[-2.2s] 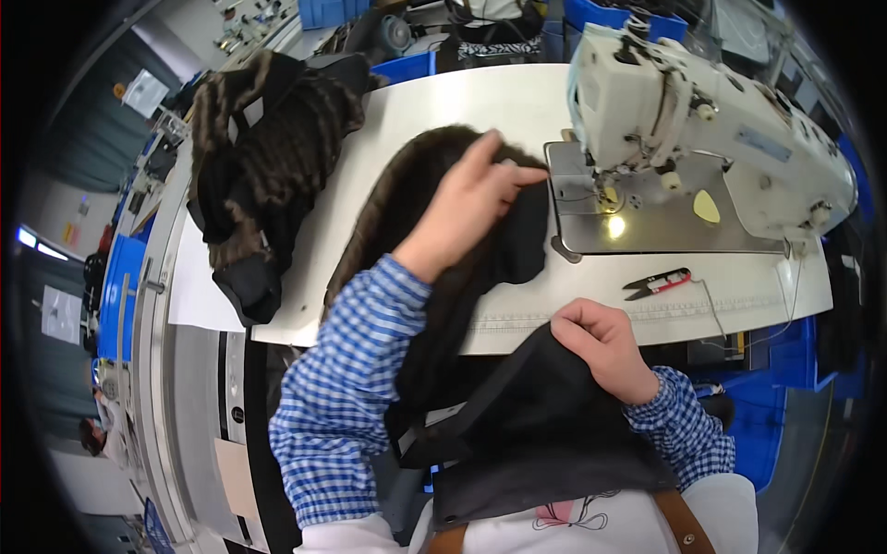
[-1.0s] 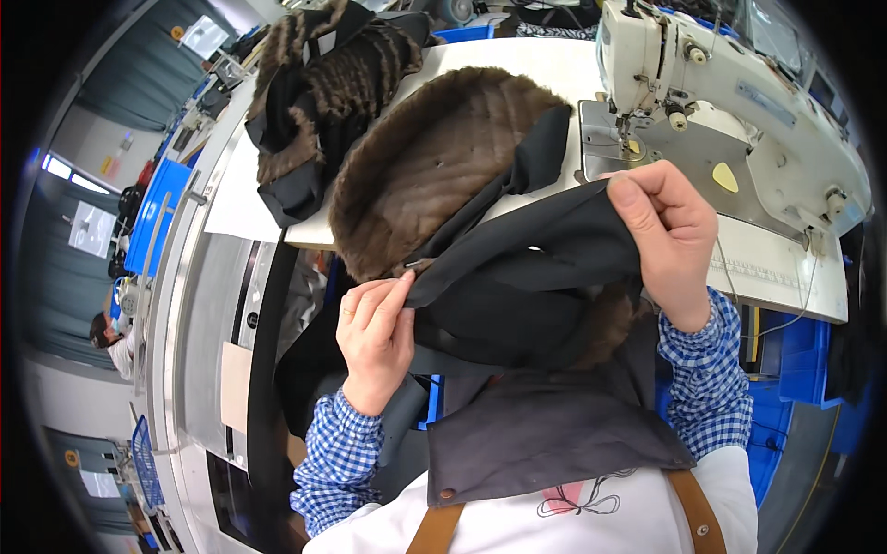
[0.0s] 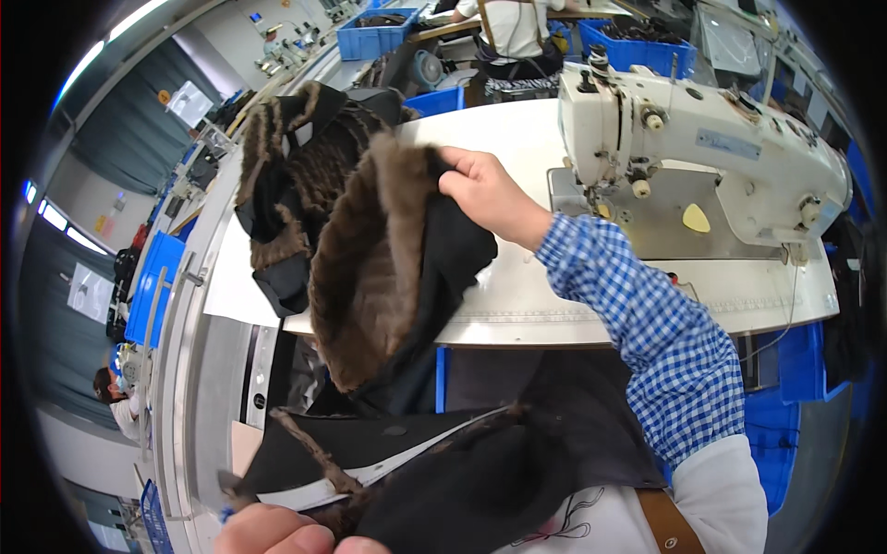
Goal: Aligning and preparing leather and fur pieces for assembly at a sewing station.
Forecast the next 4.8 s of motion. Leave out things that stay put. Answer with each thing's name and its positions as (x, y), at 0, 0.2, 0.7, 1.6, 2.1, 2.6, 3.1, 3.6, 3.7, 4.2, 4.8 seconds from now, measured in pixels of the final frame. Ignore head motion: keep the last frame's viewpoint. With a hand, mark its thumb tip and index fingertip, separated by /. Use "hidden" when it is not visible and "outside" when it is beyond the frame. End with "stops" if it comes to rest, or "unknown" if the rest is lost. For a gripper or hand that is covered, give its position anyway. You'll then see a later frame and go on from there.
brown fur hood lining with black backing: (395, 263) (430, 253) (456, 251) (384, 289) (416, 286) (422, 313) (418, 319) (412, 331) (412, 326) (451, 282) (443, 271)
black hood shell with leather panel: (430, 478) (458, 370) (486, 368) (508, 391) (505, 390) (481, 381) (500, 397) (500, 413) (501, 411) (507, 376) (506, 340)
left hand: (372, 516)/(365, 515) (451, 424)/(500, 355) (486, 321)/(458, 295) (499, 381)/(465, 342) (496, 360)/(470, 337) (420, 380)/(410, 347) (466, 424)/(475, 394) (465, 405)/(470, 387) (467, 396)/(467, 380) (482, 323)/(472, 313) (486, 279)/(472, 271)
right hand: (452, 181)/(420, 166) (446, 195)/(371, 189) (507, 270)/(482, 248) (482, 318)/(457, 274) (535, 330)/(519, 306) (531, 318)/(528, 298) (526, 345)/(534, 328) (518, 380)/(520, 361) (520, 375)/(517, 358) (560, 305)/(536, 289) (572, 269)/(560, 265)

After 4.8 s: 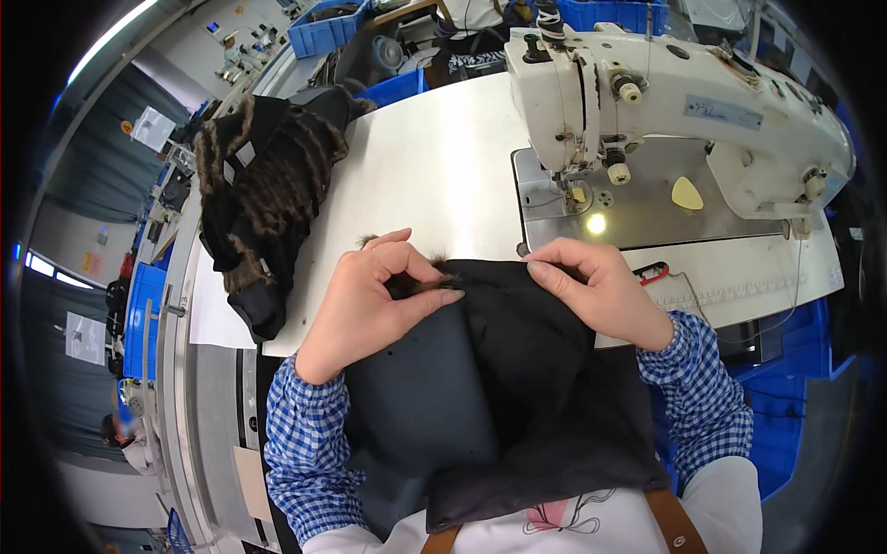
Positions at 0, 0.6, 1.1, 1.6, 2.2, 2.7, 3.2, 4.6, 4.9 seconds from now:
brown fur hood lining with black backing: (405, 281) (428, 264) (408, 271) (409, 271) (406, 276) (406, 281) (407, 285) (392, 296) (382, 277)
black hood shell with leather panel: (471, 360) (477, 341) (476, 351) (472, 351) (470, 354) (469, 363) (469, 370) (478, 379) (477, 376)
left hand: (443, 294)/(425, 289) (466, 283)/(444, 277) (450, 289)/(427, 285) (443, 289)/(419, 286) (441, 295)/(417, 290) (439, 307)/(404, 298) (437, 317)/(393, 310) (434, 364)/(444, 350) (447, 365)/(428, 344)
right hand: (541, 273)/(528, 268) (548, 277)/(545, 270) (544, 297)/(556, 289) (552, 302)/(549, 297) (552, 310)/(556, 304) (554, 315)/(561, 310) (553, 321)/(558, 314) (572, 353)/(579, 343) (578, 356)/(581, 344)

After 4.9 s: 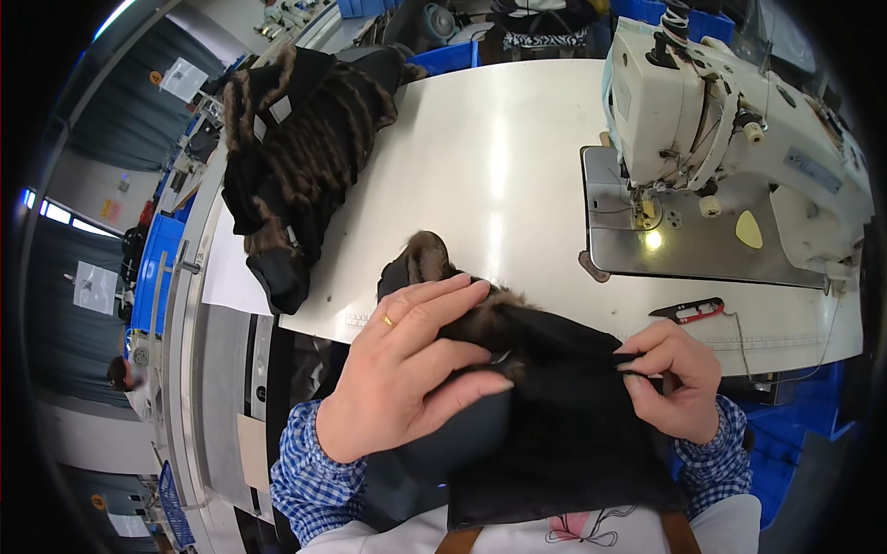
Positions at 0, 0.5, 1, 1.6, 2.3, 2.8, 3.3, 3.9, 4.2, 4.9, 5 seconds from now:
brown fur hood lining with black backing: (437, 270) (432, 265) (460, 290) (453, 310) (474, 296) (505, 314) (510, 329) (511, 318) (507, 313) (511, 317) (515, 317)
black hood shell with leather panel: (527, 395) (519, 407) (514, 415) (499, 427) (539, 389) (538, 390) (541, 391) stops
left hand: (499, 381)/(482, 356) (483, 338)/(500, 282) (482, 342)/(492, 319) (470, 370)/(470, 368) (500, 293)/(507, 258) (515, 271)/(530, 266) (526, 295)/(528, 269) (519, 273)/(531, 287) (521, 271)/(531, 289) (524, 276)/(538, 285) (527, 275)/(538, 284)
right hand: (627, 385)/(635, 374) (541, 321)/(530, 305) (557, 374)/(543, 356) (555, 408)/(528, 392) (566, 292)/(560, 299) (563, 283)/(561, 288) (546, 286)/(541, 288) (555, 275)/(547, 301) (556, 273)/(549, 298) (563, 269)/(560, 292) (565, 267)/(560, 289)

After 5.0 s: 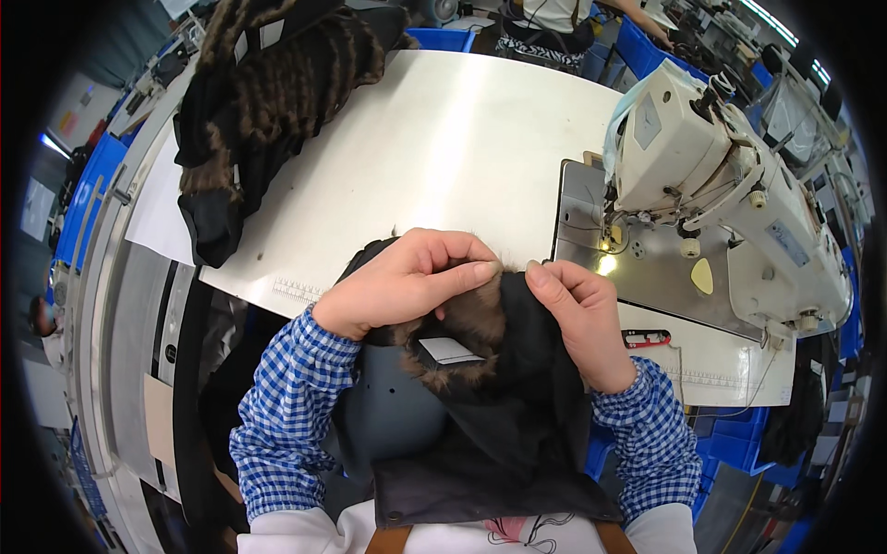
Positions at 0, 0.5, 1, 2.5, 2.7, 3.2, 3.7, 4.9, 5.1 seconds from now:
brown fur hood lining with black backing: (468, 313) (470, 313) (470, 306) (416, 293) (418, 287) (421, 254) (416, 254) (481, 308) (487, 315)
black hood shell with leather panel: (492, 391) (490, 398) (493, 398) (488, 434) (489, 430) (505, 409) (511, 404) stops
left hand: (492, 270)/(498, 282) (502, 274)/(512, 273) (493, 267)/(514, 266) (479, 370)/(507, 381) (477, 356)/(511, 367) (492, 310)/(520, 271) (499, 319)/(528, 304) (503, 290)/(515, 263) (504, 290)/(517, 261)
right hand: (533, 271)/(520, 292) (537, 290)/(522, 297) (538, 292)/(521, 304) (551, 392)/(539, 381) (543, 386)/(528, 369) (549, 334)/(554, 308) (541, 314)/(542, 290) (542, 295)/(530, 292) (543, 294)/(530, 292)

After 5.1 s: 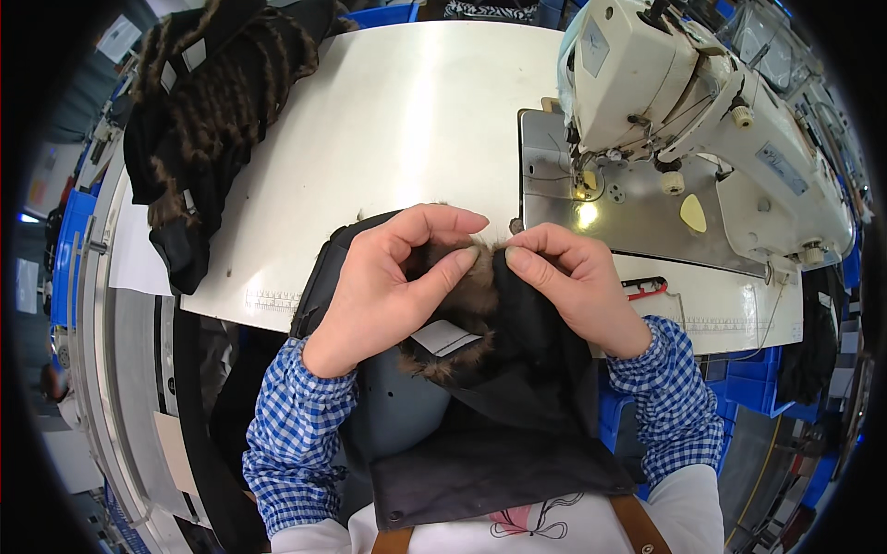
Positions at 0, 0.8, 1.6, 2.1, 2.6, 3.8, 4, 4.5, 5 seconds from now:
brown fur hood lining with black backing: (457, 291) (454, 274) (422, 298) (436, 282) (413, 268) (398, 229) (387, 222) (392, 221) (394, 219)
black hood shell with leather panel: (496, 377) (499, 370) (471, 370) (475, 368) (472, 395) (489, 406) (479, 404) (481, 397) (482, 396)
left hand: (470, 261)/(480, 227) (482, 273)/(478, 255) (422, 228)/(412, 262) (434, 208)/(441, 227) (411, 418)/(399, 324) (491, 355)/(506, 339) (483, 361)/(495, 338) (476, 354)/(482, 334) (479, 352)/(484, 331)
right hand: (514, 258)/(501, 258) (579, 323)/(552, 292) (580, 298)/(561, 265) (586, 324)/(559, 284) (557, 336)/(547, 302) (559, 371)/(557, 351) (551, 365)/(555, 349) (554, 359)/(556, 353) (546, 362)/(546, 347)

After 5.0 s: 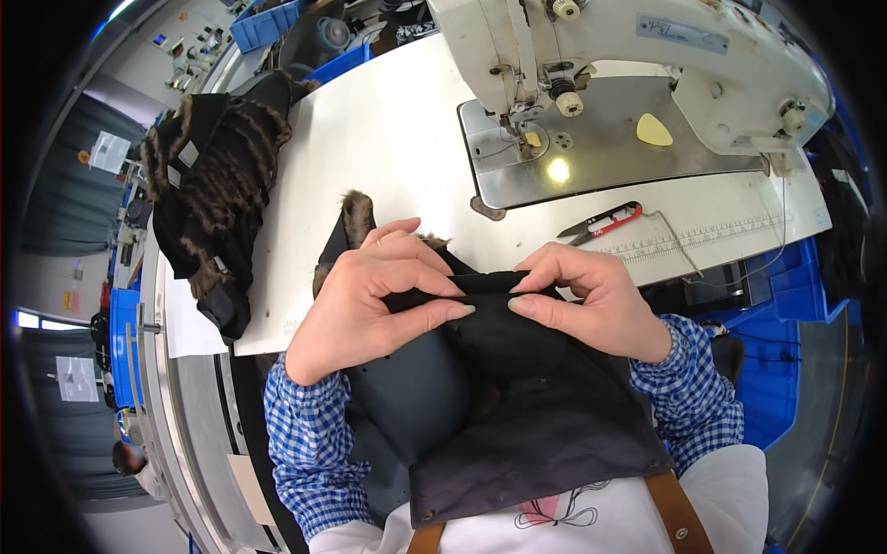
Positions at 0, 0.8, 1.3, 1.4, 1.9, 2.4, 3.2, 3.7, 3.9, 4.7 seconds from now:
brown fur hood lining with black backing: (353, 229) (344, 243) (352, 257) (351, 256) (346, 255) (344, 254) (314, 262) (333, 258) (336, 252) (379, 273)
black hood shell with leather panel: (468, 356) (462, 354) (465, 358) (464, 359) (466, 356) (465, 360) (431, 379) (444, 359) (451, 349) (497, 344)
left hand: (456, 317)/(453, 297) (458, 315)/(454, 305) (446, 324)/(458, 310) (451, 321)/(459, 309) (461, 314)/(468, 288) (466, 322)/(472, 298) (426, 340)/(437, 294) (415, 320)/(431, 265) (419, 313)/(432, 286) (441, 364)/(449, 318)
right hand: (524, 312)/(521, 299) (527, 320)/(542, 306) (532, 320)/(550, 313) (532, 326)/(550, 317) (534, 315)/(515, 278) (511, 321)/(495, 294) (556, 345)/(536, 336) (572, 287)/(562, 272) (571, 276)/(566, 262) (570, 292)/(560, 278)

